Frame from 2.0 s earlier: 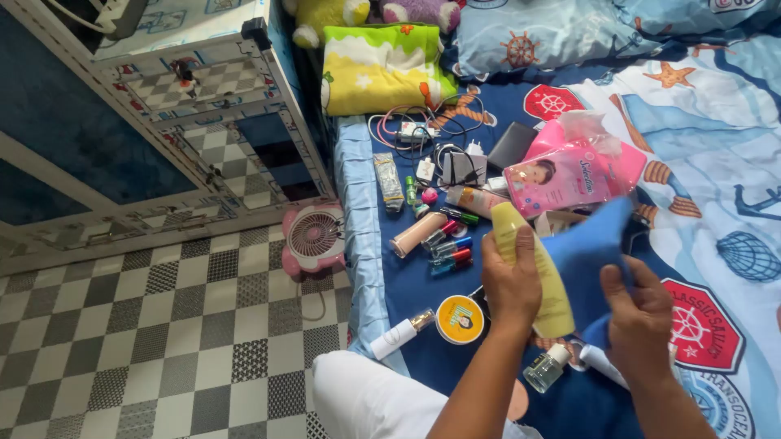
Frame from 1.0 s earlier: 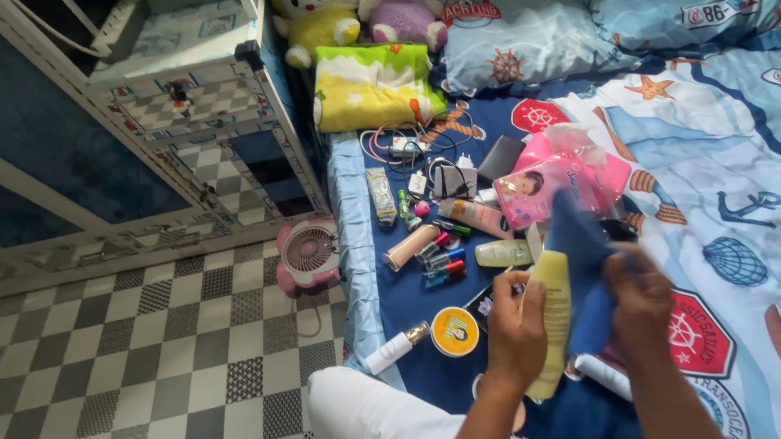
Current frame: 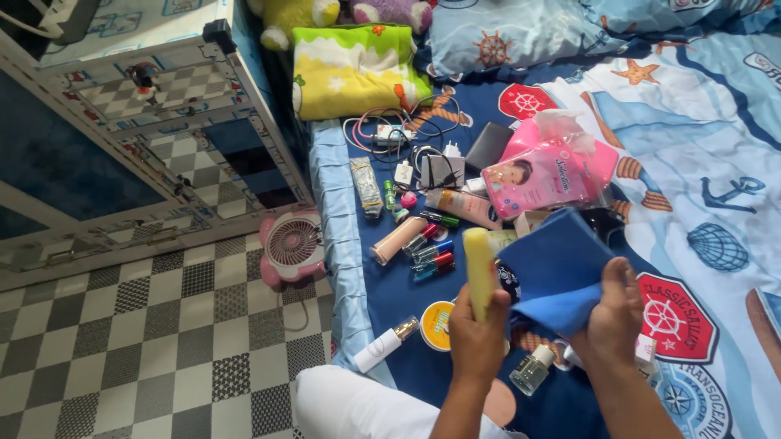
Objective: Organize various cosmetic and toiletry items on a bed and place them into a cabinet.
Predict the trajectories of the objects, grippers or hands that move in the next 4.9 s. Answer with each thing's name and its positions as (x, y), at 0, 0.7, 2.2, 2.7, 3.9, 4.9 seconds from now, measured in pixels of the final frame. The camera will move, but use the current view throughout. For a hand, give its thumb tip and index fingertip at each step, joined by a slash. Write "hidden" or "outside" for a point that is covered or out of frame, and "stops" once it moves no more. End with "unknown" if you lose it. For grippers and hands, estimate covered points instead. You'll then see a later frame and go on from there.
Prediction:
opaque yellow cleanser bottle: (480, 274) (517, 279) (779, 350) outside outside outside
translucent yellow tonic bottle: (502, 240) (502, 240) (500, 247) (482, 262) (424, 238) (532, 240)
blue cleaning cloth: (555, 273) (540, 399) (711, 436) outside (437, 307) (466, 248)
left hand: (506, 289)/(500, 291) (530, 292)/(521, 279) (467, 263)/(465, 239) (455, 287)/(452, 248) (407, 291)/(405, 267) (538, 285)/(493, 237)
right hand: (619, 258)/(598, 249) (545, 330)/(513, 331) (776, 394)/(762, 394) outside (477, 332)/(462, 330) (536, 286)/(501, 273)

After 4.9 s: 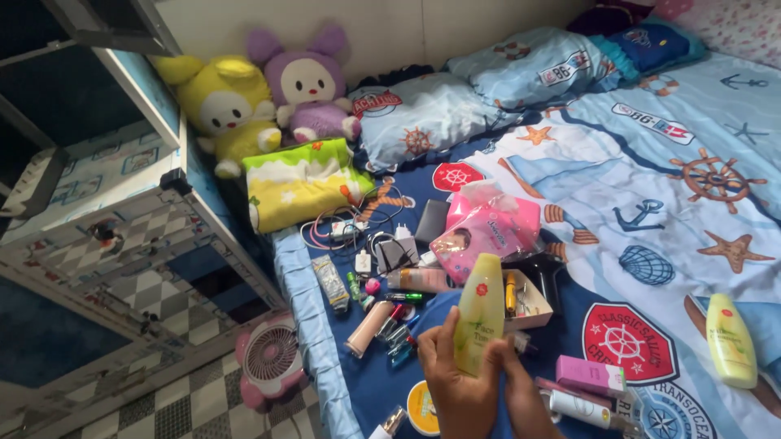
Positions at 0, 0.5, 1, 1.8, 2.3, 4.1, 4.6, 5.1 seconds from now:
translucent yellow tonic bottle: (480, 315) (432, 286) (450, 301) (451, 307) (452, 310) (478, 341) (416, 336) (476, 335)
blue cleaning cloth: (437, 320) (513, 375) (537, 318) (442, 321) (484, 294) (495, 265) (501, 352) (506, 437)
left hand: (503, 345)/(454, 309) (477, 306)/(451, 301) (485, 331)/(448, 313) (463, 369)/(461, 350) (480, 334)/(439, 307) (502, 353)/(484, 339) (408, 335)/(420, 320) (491, 358)/(465, 337)
right hand: (507, 340)/(474, 335) (545, 368)/(510, 363) (569, 297)/(536, 291) (469, 371)/(454, 366) (512, 314)/(500, 310) (523, 263)/(505, 260) unknown

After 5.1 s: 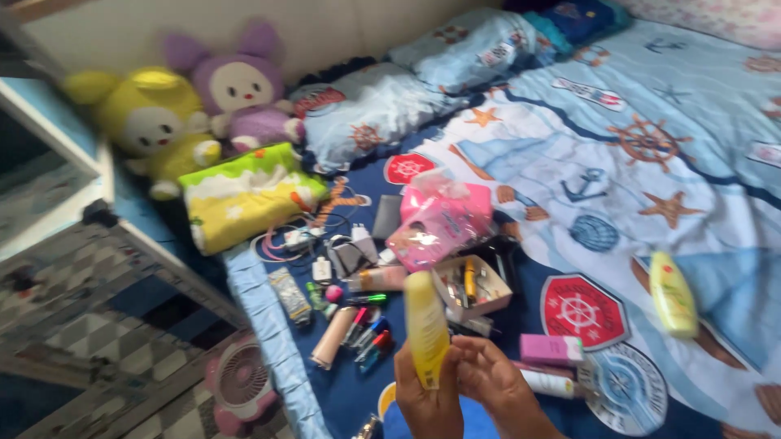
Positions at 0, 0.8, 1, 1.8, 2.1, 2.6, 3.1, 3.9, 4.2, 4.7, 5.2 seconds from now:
opaque yellow cleanser bottle: (672, 295) (672, 295) (650, 279) (566, 324) (560, 336) (512, 315) (439, 281) outside outside outside outside
translucent yellow tonic bottle: (427, 329) (691, 293) (667, 291) (591, 321) (590, 326) (619, 311) (592, 280) (311, 282) (141, 263) outside outside
blue cleaning cloth: (470, 424) (430, 414) (432, 416) (410, 429) stops
left hand: (444, 351)/(417, 333) (528, 418)/(514, 382) (531, 413)/(519, 383) (588, 369)/(561, 349) (586, 368)/(559, 355) (578, 321)/(575, 312) (435, 297)/(473, 292) (108, 369)/(195, 335) outside/(52, 328) outside outside
right hand: (470, 362)/(456, 344) (675, 298)/(688, 298) (644, 304)/(667, 295) (586, 359)/(608, 311) (587, 364)/(611, 316) (620, 316)/(600, 301) (609, 317)/(578, 276) (312, 346)/(296, 292) (134, 313)/(133, 286) outside outside

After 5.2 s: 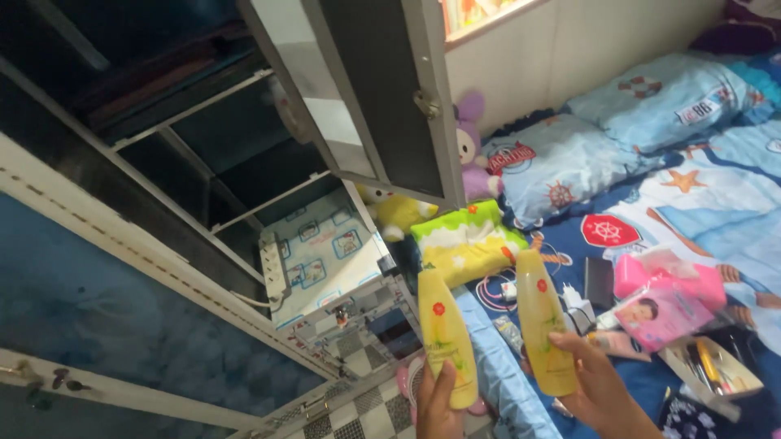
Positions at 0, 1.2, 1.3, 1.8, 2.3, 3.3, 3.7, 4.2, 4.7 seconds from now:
opaque yellow cleanser bottle: (447, 338) (229, 287) (234, 267) (266, 197) (262, 137) (264, 105) (256, 102) (268, 103) (269, 108)
translucent yellow tonic bottle: (544, 323) (381, 317) (384, 299) (400, 226) (419, 229) (410, 242) (423, 240) stops
left hand: (444, 359)/(452, 336) (273, 309)/(286, 296) (276, 293)/(288, 283) (303, 223)/(301, 213) (285, 160)/(279, 154) (286, 136)/(274, 130) (279, 131)/(270, 127) (288, 127)/(271, 116) (284, 124)/(269, 117)
right hand: (559, 336)/(534, 330) (374, 339)/(386, 308) (378, 321)/(388, 293) (402, 239)/(400, 227) (418, 239)/(418, 227) (408, 249)/(411, 244) (421, 249)/(425, 242) (425, 246)/(431, 235) (423, 245)/(432, 232)

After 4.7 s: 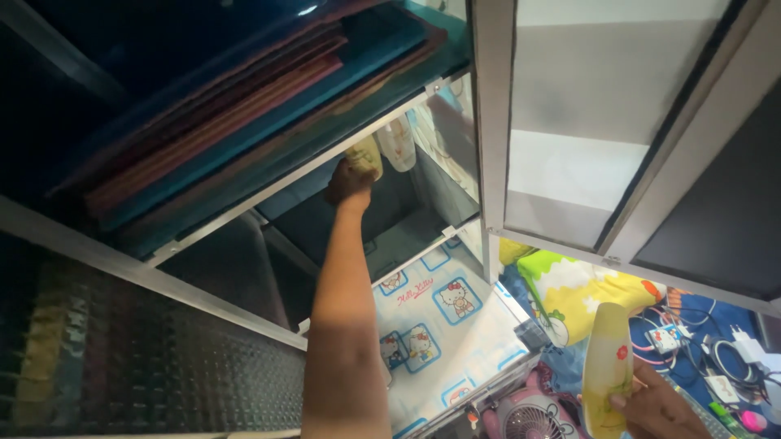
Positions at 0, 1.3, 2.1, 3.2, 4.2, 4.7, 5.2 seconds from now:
translucent yellow tonic bottle: (608, 371) (459, 234) (408, 208) (391, 196) (387, 178) (381, 181) (378, 173)
left hand: (376, 172)/(355, 160) (379, 174)/(348, 158) (382, 174)/(351, 160) (411, 224)/(395, 215) (405, 211)/(387, 204) (401, 213)/(385, 206) (397, 206)/(381, 199)
right hand: (616, 395)/(607, 358) (458, 265)/(456, 232) (410, 240)/(415, 195) (419, 252)/(419, 199) (424, 291)/(401, 239) stops

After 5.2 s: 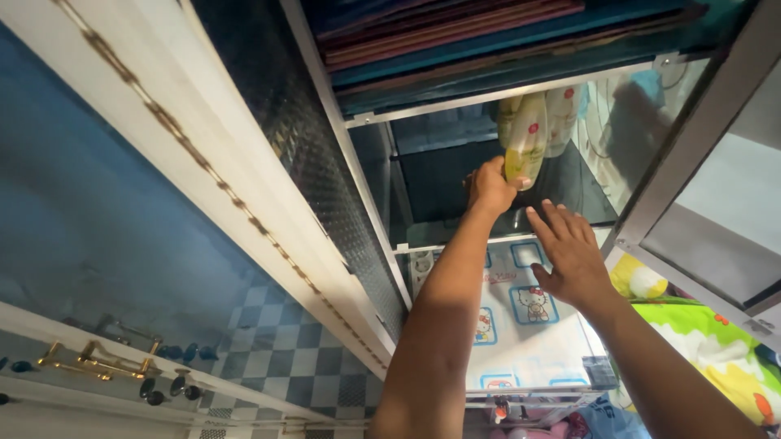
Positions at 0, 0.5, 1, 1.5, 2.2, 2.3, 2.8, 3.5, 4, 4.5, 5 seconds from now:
translucent yellow tonic bottle: (526, 140) (520, 135) (515, 129) (512, 130) (504, 132) (505, 135) (506, 136) (495, 136) (495, 136) hidden hidden
left hand: (527, 180)/(513, 170) (524, 172)/(516, 153) (519, 162)/(502, 139) (517, 159)/(502, 139) (512, 161)/(496, 145) (515, 163)/(498, 149) (512, 164)/(497, 150) (548, 239)/(514, 201) (609, 427)/(608, 371) outside outside
right hand: (536, 269)/(531, 209) (539, 270)/(534, 209) (541, 270)/(534, 210) (545, 271)/(536, 212) (546, 271)/(535, 214) (546, 271)/(535, 213) (552, 272)/(537, 212) (565, 310)/(562, 257) outside outside outside

